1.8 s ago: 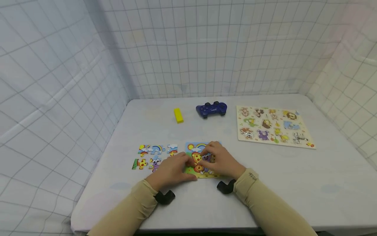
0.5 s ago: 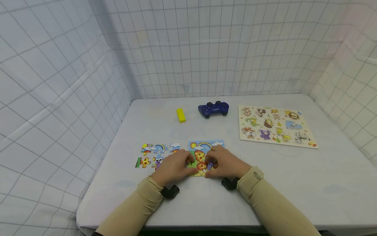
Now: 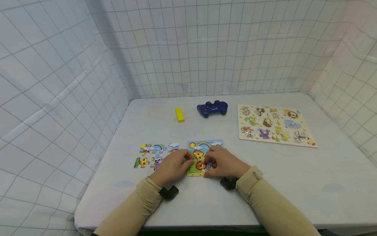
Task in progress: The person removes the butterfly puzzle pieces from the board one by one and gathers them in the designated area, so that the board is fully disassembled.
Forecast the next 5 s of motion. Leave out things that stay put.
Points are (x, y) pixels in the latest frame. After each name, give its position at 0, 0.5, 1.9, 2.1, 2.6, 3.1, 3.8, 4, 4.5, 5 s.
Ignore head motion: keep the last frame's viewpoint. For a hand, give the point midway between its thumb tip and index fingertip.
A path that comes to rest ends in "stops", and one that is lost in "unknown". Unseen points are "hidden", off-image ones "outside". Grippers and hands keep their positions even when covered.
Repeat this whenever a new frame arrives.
green corner puzzle piece: (194, 169) (195, 168) (136, 178) stops
left hand: (188, 161) (187, 159) (130, 175) (130, 174) (128, 174) (165, 163) (194, 164) stops
right hand: (198, 170) (198, 170) (198, 171) (198, 171) (198, 170) (198, 170) (204, 164) (208, 168) stops

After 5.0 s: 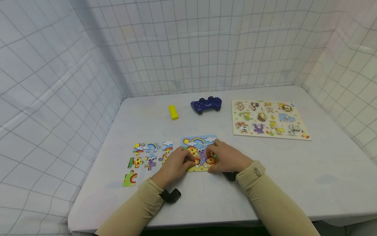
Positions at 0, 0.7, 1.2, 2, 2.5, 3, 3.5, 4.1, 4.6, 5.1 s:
puzzle piece with purple butterfly body: (200, 163) (200, 163) (200, 162) (200, 162) (197, 152) (168, 164) (148, 176) stops
left hand: (189, 163) (189, 162) (189, 161) (189, 159) (182, 151) (156, 162) (136, 176) (139, 176) (142, 174) (196, 162)

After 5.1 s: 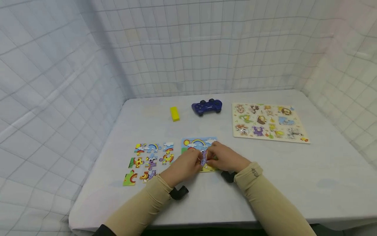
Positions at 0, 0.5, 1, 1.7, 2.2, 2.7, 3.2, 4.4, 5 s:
corner puzzle piece with orange wing: (212, 166) (212, 166) (212, 166) (214, 163) (214, 162) (215, 162) (206, 152) (166, 174) (165, 174)
left hand: (196, 162) (201, 162) (202, 159) (203, 158) (203, 157) (205, 158) (196, 150) (159, 171) (158, 172)
right hand: (202, 162) (204, 143) stops

